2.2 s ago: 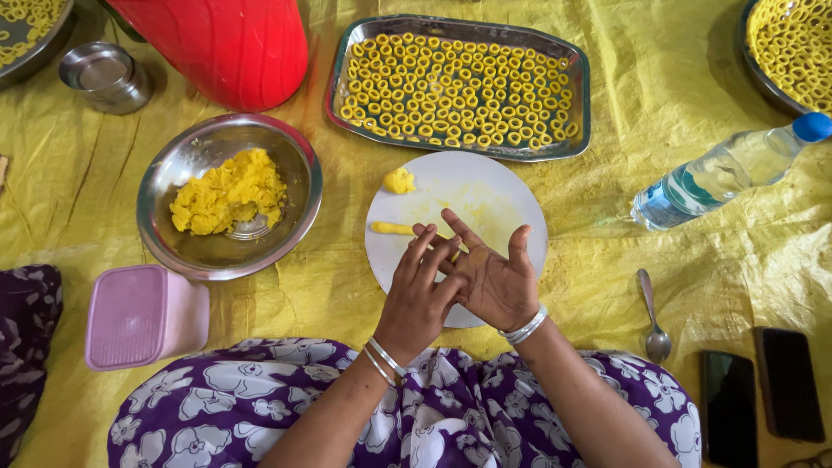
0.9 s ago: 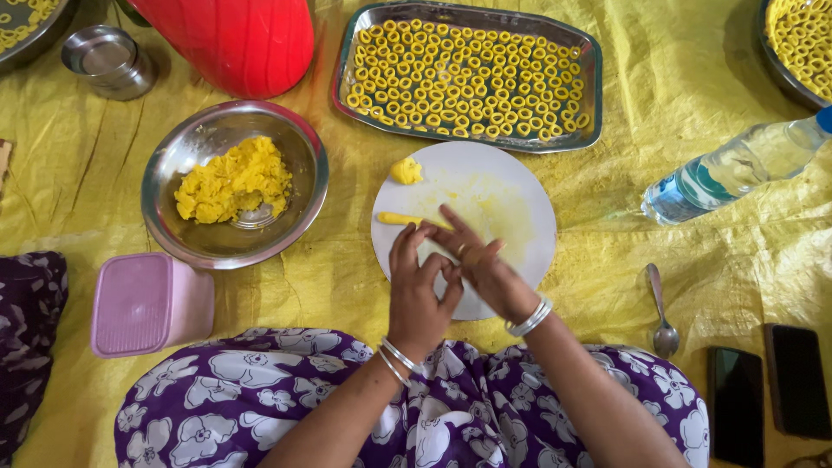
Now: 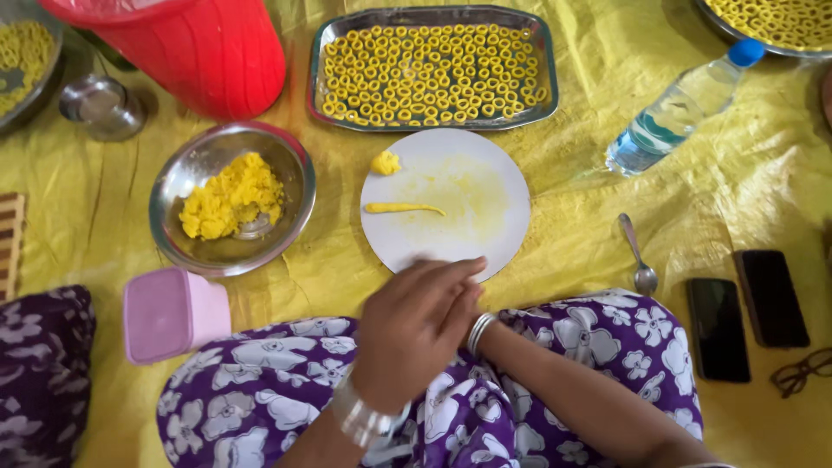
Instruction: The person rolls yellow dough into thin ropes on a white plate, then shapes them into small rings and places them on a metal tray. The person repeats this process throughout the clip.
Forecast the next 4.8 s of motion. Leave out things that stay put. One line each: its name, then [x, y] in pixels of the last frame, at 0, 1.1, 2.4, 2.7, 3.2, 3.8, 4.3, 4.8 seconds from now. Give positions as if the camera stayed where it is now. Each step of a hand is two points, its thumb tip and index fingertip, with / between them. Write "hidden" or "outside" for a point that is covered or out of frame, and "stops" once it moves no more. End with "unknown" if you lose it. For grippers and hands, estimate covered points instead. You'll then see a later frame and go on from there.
yellow dough rope: [404, 207] [404, 207] [399, 213] [394, 213] [397, 213] [398, 213] [403, 217] [414, 222]
left hand: [464, 303]/[466, 278] outside [366, 225]/[371, 219] [363, 213]/[363, 207] [370, 224]/[360, 202] [377, 229]/[364, 204] [386, 226]/[382, 210] [398, 233]/[401, 219]
right hand: [412, 311]/[416, 267] [417, 321]/[397, 312] [396, 300]/[409, 240] [391, 292]/[384, 287] [428, 229]/[438, 194] [413, 250]/[443, 201] [450, 221]/[451, 220] [449, 215]/[445, 208]

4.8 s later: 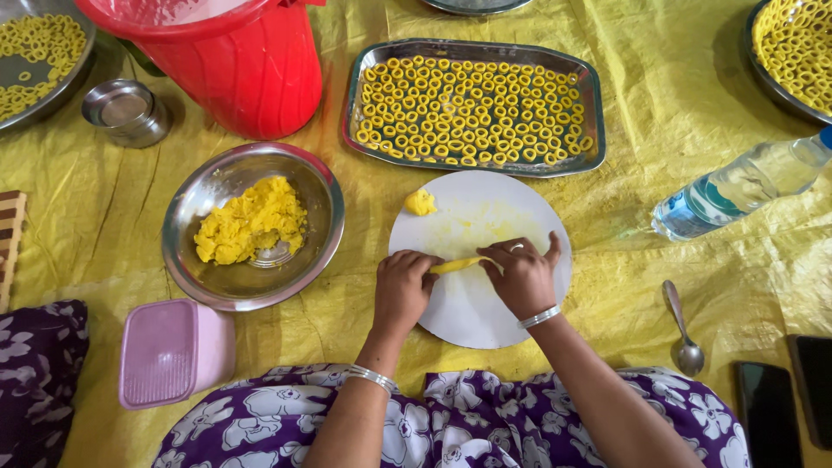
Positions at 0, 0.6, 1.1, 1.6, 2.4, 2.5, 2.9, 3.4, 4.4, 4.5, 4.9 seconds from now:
left hand: [435, 277]/[440, 263] [433, 276]/[437, 266] [433, 275]/[436, 262] [430, 273]/[430, 256] [449, 289]/[438, 253] [450, 292]/[440, 258] [448, 297]/[443, 265] [421, 265]/[421, 252] [447, 276]/[438, 243] [445, 269]/[435, 242] [443, 270]/[432, 242]
right hand: [489, 261]/[485, 253] [510, 284]/[483, 253] [496, 297]/[489, 260] [450, 300]/[482, 248] [457, 308]/[489, 247] [470, 312]/[505, 251] [464, 309]/[495, 250] [443, 315]/[473, 252] [456, 292]/[485, 235] stops

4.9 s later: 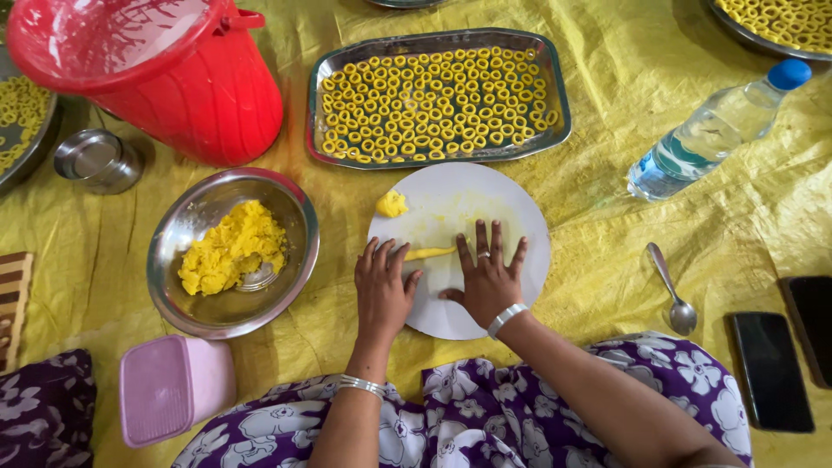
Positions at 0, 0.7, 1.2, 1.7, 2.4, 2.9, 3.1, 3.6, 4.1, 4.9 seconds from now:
right hand: [439, 295]/[462, 233] [434, 311]/[453, 251] [430, 302]/[451, 245] [428, 297]/[451, 237] [433, 296]/[460, 240] [439, 302]/[463, 244] [438, 283]/[460, 229] [441, 283]/[464, 230] [432, 286]/[449, 235] [417, 303]/[436, 243]

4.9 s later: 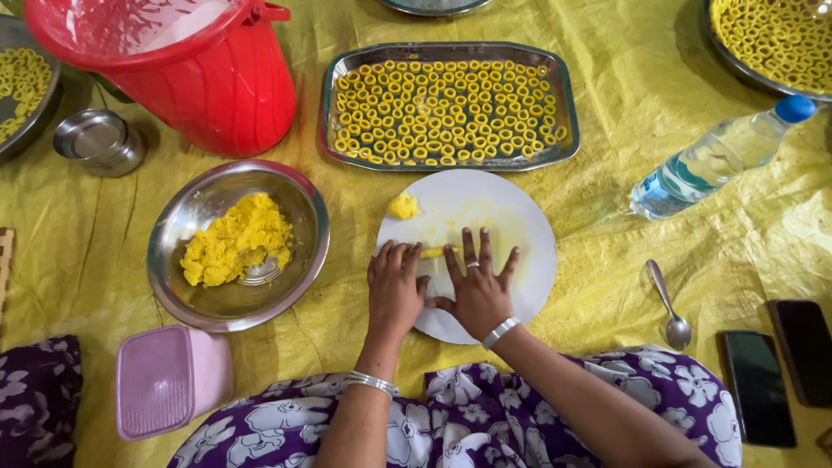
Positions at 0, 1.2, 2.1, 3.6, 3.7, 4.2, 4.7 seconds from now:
left hand: [426, 279]/[418, 245] [417, 270]/[403, 232] [424, 275]/[407, 237] [427, 276]/[412, 242] stops
right hand: [428, 301]/[450, 243] [421, 317]/[452, 254] [438, 291]/[470, 233] [431, 291]/[460, 232] [437, 288]/[467, 229] [450, 297]/[478, 241] [457, 290]/[488, 238]

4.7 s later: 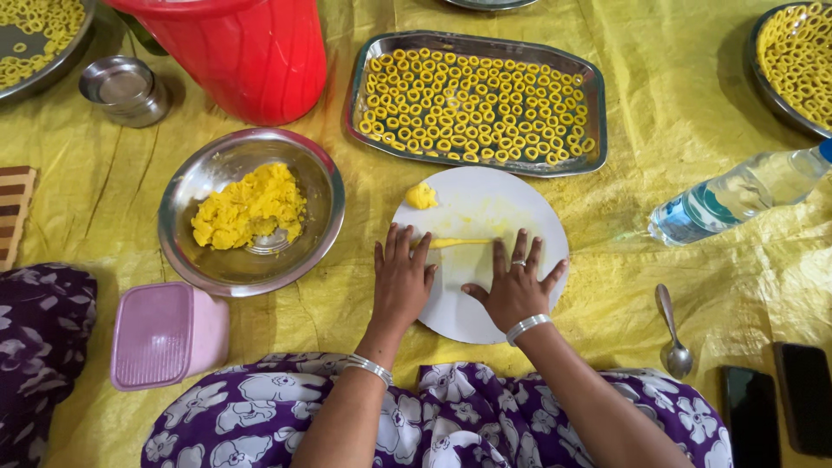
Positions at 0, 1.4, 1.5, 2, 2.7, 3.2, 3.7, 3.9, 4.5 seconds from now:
right hand: [463, 285]/[501, 238] [447, 278]/[474, 230] [448, 284]/[476, 238] [456, 275]/[488, 227] [435, 301]/[470, 245] [441, 310]/[476, 256] [443, 293]/[476, 239] [444, 310]/[479, 256] [446, 304]/[477, 249]

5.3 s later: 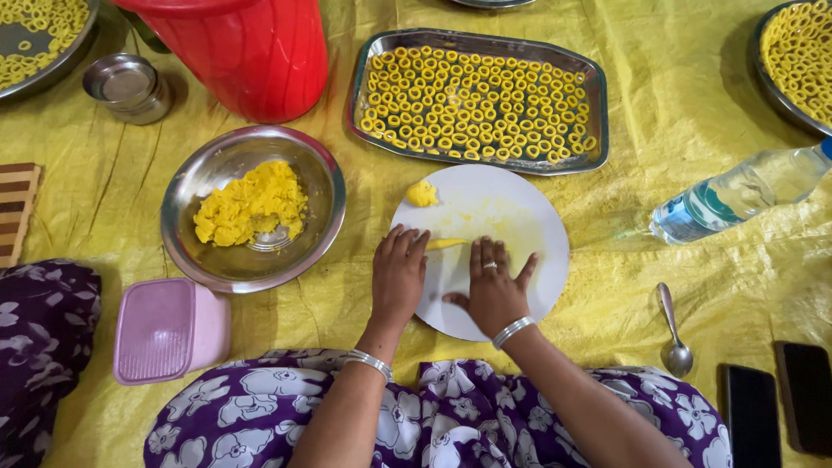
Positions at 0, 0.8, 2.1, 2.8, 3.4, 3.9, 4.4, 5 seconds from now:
yellow dough rope: [446, 242] [441, 246] [429, 242] stops
small yellow dough ring: hidden hidden [458, 251] [459, 257] [457, 261] [458, 266] stops
left hand: [425, 258]/[426, 233] [420, 256]/[417, 241] [445, 250]/[450, 247] [448, 249]/[454, 250] [452, 257]/[450, 242] stops
right hand: [447, 293]/[479, 240] [481, 249]/[481, 244] [472, 258]/[464, 243] [470, 259]/[468, 246] [464, 265]/[461, 243] [463, 267]/[460, 247] [463, 274]/[457, 231] [470, 261]/[465, 239]

